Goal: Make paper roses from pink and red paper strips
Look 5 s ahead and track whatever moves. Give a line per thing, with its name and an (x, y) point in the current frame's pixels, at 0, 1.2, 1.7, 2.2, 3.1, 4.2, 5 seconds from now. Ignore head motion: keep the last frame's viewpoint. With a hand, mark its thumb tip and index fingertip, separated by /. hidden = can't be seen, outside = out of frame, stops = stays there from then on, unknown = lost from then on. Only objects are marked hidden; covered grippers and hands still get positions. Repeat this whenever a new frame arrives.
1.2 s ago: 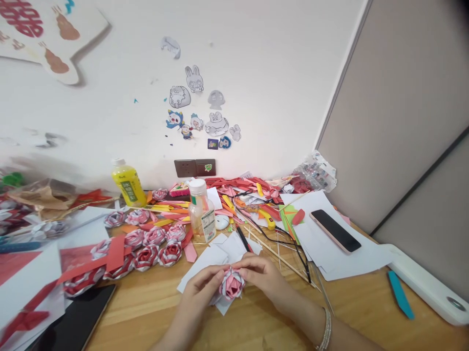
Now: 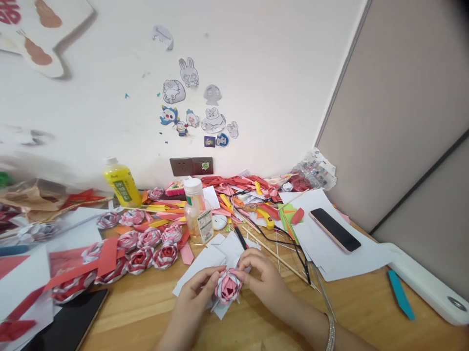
pink and white paper rose: (228, 287) (229, 282) (225, 281) (225, 287) (232, 277) stops
left hand: (224, 272)/(228, 271) (226, 291)/(231, 270) (224, 288)/(228, 265) (228, 294)/(227, 265) (227, 287)/(211, 255) (228, 288)/(216, 260) (230, 287)/(218, 260)
right hand: (234, 272)/(239, 280) (237, 273)/(238, 278) (243, 274)/(230, 274) (237, 282)/(230, 284) (243, 272)/(241, 278) (245, 269)/(240, 273) (245, 268)/(242, 278)

